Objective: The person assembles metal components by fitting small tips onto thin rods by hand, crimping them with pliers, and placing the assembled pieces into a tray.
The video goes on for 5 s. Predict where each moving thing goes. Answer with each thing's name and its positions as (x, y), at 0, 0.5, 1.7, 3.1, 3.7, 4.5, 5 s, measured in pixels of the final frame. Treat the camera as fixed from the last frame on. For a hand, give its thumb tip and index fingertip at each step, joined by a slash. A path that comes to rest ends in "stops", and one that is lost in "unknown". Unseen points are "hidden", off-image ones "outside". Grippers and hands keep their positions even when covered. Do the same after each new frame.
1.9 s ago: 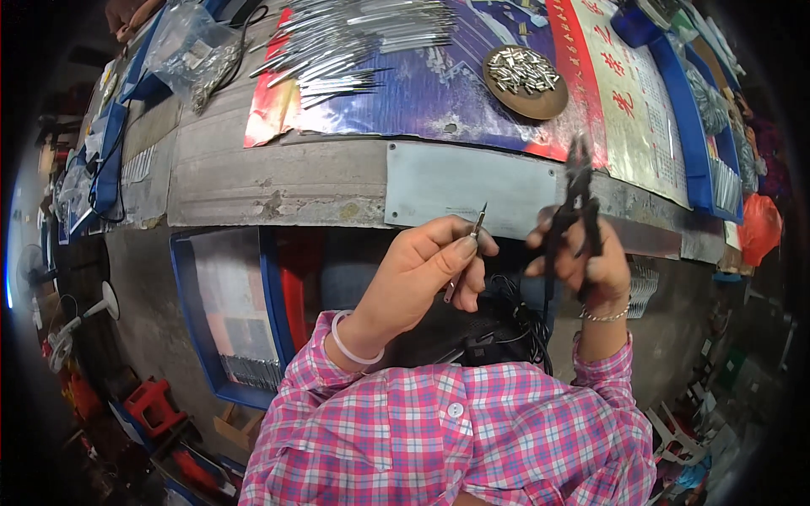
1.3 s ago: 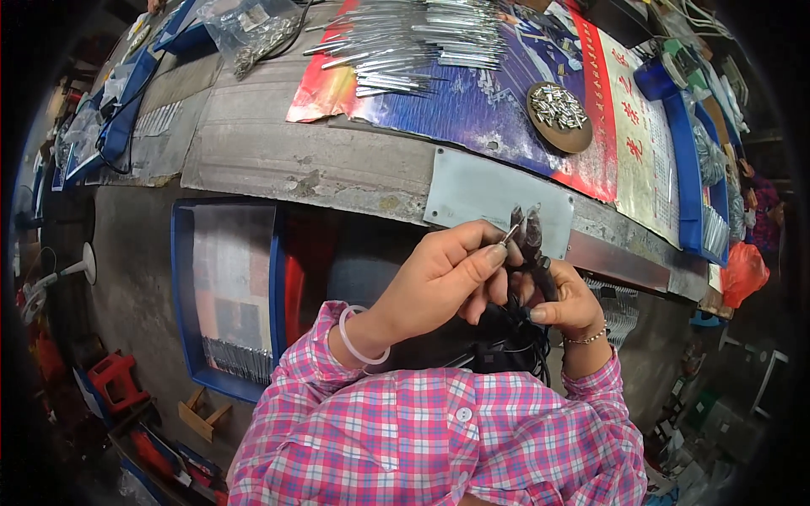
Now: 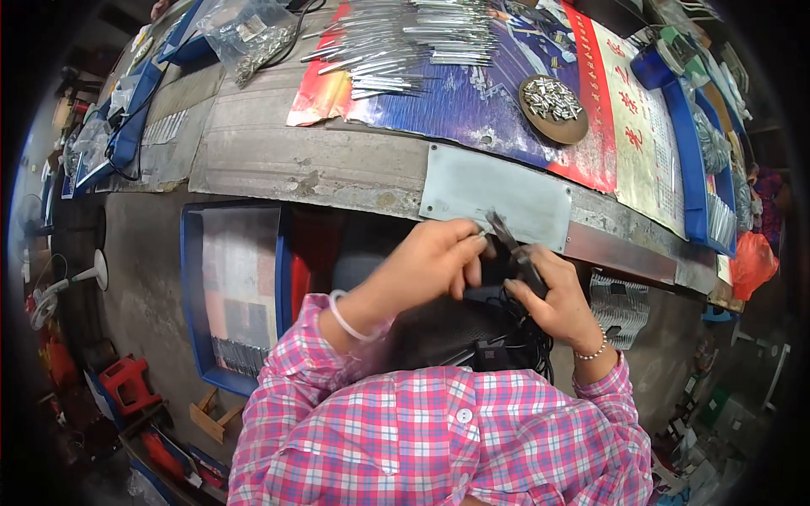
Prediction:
black-handled pliers: (519, 256) (515, 268) (534, 251) (617, 152) stops
thin silver metal rod: (480, 235) (476, 252) (478, 228) (488, 255) (485, 255) (493, 270) (493, 253)
left hand: (480, 237)/(483, 260) (479, 255)/(475, 275) (466, 228)/(479, 261) (497, 262)/(498, 266) (496, 278)/(496, 287) (494, 269)/(495, 287) (492, 255)/(488, 258)
right hand: (512, 290)/(521, 273) (510, 298)/(518, 280) (526, 304)/(526, 288) (496, 250)/(502, 251) (496, 247)/(502, 251) (505, 263)/(505, 264) (506, 238)/(503, 244)

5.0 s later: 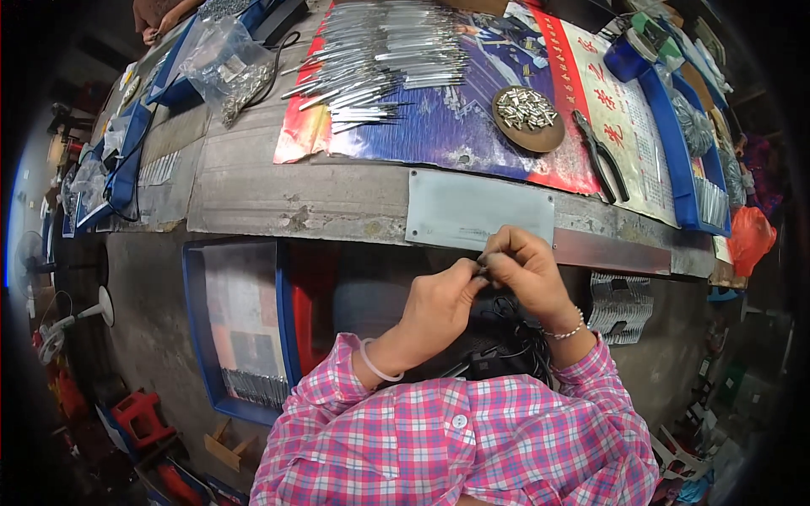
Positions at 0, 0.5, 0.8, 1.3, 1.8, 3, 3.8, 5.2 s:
thin silver metal rod: (481, 271) (487, 287) (487, 288) (480, 289) (483, 301) (467, 300) (479, 312) (384, 300)
left hand: (479, 273)/(477, 275) (486, 289)/(492, 311) (486, 291)/(493, 313) (478, 290)/(485, 312) (482, 301)/(486, 323) (465, 307)/(470, 324) (475, 301)/(487, 329) (366, 271)/(392, 262)
right hand: (492, 255)/(490, 261) (509, 262)/(503, 261) (504, 264)/(503, 266) (502, 263)/(495, 263) (535, 239)/(527, 241) (501, 266)/(496, 270) (496, 298)/(486, 287) (395, 312)/(385, 304)

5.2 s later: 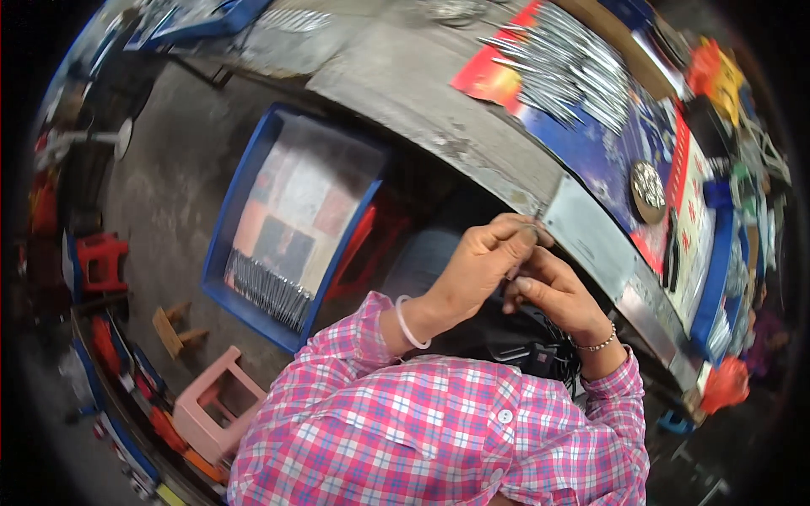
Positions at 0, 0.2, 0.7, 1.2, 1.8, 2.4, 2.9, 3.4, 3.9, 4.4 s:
thin silver metal rod: (516, 266) (502, 236) (395, 258) hidden hidden hidden hidden hidden hidden hidden
left hand: (525, 233)/(540, 239) (494, 222)/(502, 205) (379, 268)/(380, 261) (274, 290)/(272, 282) (278, 283)/(279, 275) (450, 276)/(459, 268) (459, 285)/(472, 274) (482, 270)/(492, 261) (506, 256)/(520, 245) (602, 140)/(610, 135)
right hand: (522, 281)/(506, 270) (513, 257)/(497, 260) (405, 245)/(406, 269) (448, 247)/(445, 250) (485, 263)/(480, 260) (612, 379)/(604, 358) (621, 351)/(604, 337) (605, 284)/(604, 276) (629, 296)/(634, 291) (623, 291)/(633, 286)

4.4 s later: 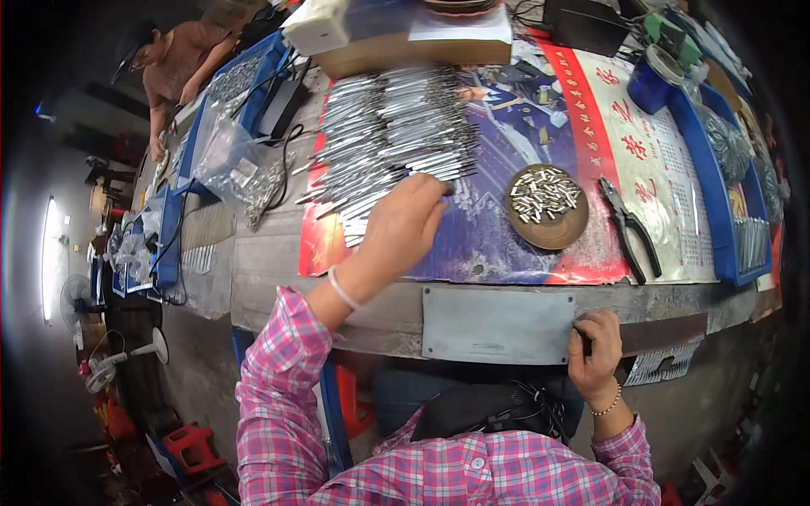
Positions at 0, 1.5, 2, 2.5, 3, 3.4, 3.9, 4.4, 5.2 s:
thin silver metal rod: hidden (349, 228) (247, 398) (395, 381) (441, 387) (443, 389) (480, 405) (480, 406) (472, 408)
small silver metal tip: hidden hidden hidden hidden hidden hidden (508, 360) (502, 363) (484, 383)
left hand: (440, 208)/(445, 194) (354, 228)/(372, 188) (233, 407)/(224, 390) (398, 385)/(405, 371) (440, 391)/(452, 374) (445, 388)/(461, 377) (481, 399)/(499, 389) (482, 398)/(501, 393) (474, 397)/(491, 393)
right hand: (576, 331)/(581, 323) (576, 324)/(581, 320) (581, 317)/(585, 314) (579, 254)/(582, 243) (557, 207)/(560, 203) (563, 213)/(566, 199) (512, 359)/(510, 339) (509, 363)/(505, 345) (486, 385)/(483, 377)

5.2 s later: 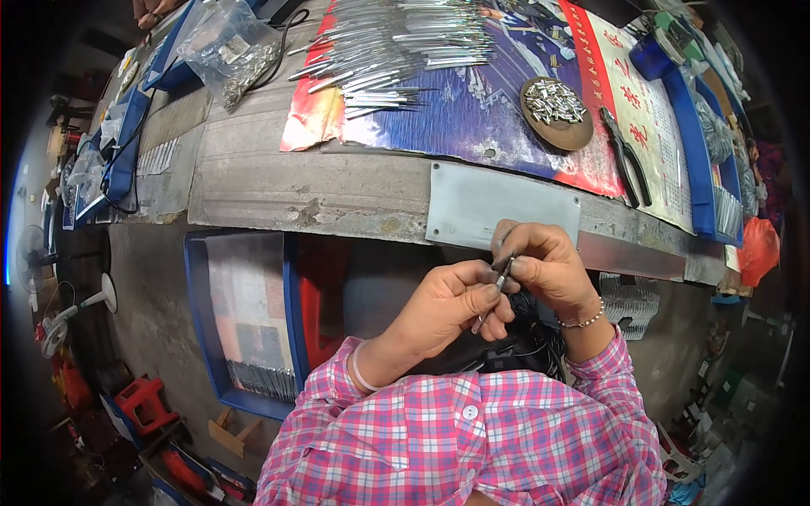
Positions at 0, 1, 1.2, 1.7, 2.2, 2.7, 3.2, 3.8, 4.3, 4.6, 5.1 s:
thin silver metal rod: (491, 299) (484, 266) (485, 281) (485, 265) (493, 246) (495, 255) (482, 264) (481, 258) (484, 267) (483, 243) (422, 257)
left hand: (494, 286)/(508, 285) (488, 269)/(490, 266) (487, 284)/(490, 284) (477, 271)/(482, 266) (503, 252)/(510, 238) (498, 236)/(489, 245) (493, 231)/(480, 252) (485, 230)/(485, 243) (490, 245)/(492, 262) (482, 246)/(491, 253) (419, 255)/(433, 252)
right hand: (513, 264)/(506, 258) (491, 264)/(505, 267) (496, 270)/(506, 269) (504, 263)/(495, 256) (490, 279)/(468, 264) (479, 278)/(475, 296) (468, 291)/(475, 313) (468, 280)/(469, 301) (466, 288)/(474, 313) (466, 267)/(457, 285) (568, 227)/(558, 212)

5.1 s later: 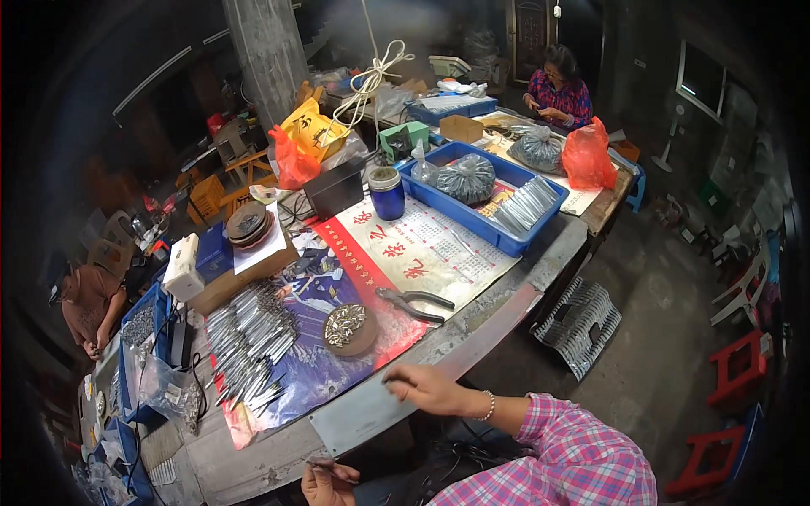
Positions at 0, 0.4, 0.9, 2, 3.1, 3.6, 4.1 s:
thin silver metal rod: (324, 466) (345, 468) (354, 467) (359, 468) (364, 463) (370, 463) (377, 469)
left hand: (320, 465)/(329, 460) (348, 466)/(356, 460) (353, 465)/(362, 459) (357, 464)/(368, 460) (362, 462)/(371, 457) (368, 462)/(378, 453) (370, 464)/(379, 454)
right hand: (392, 390)/(388, 384) (413, 359)/(412, 356) (412, 362)/(412, 358) stops

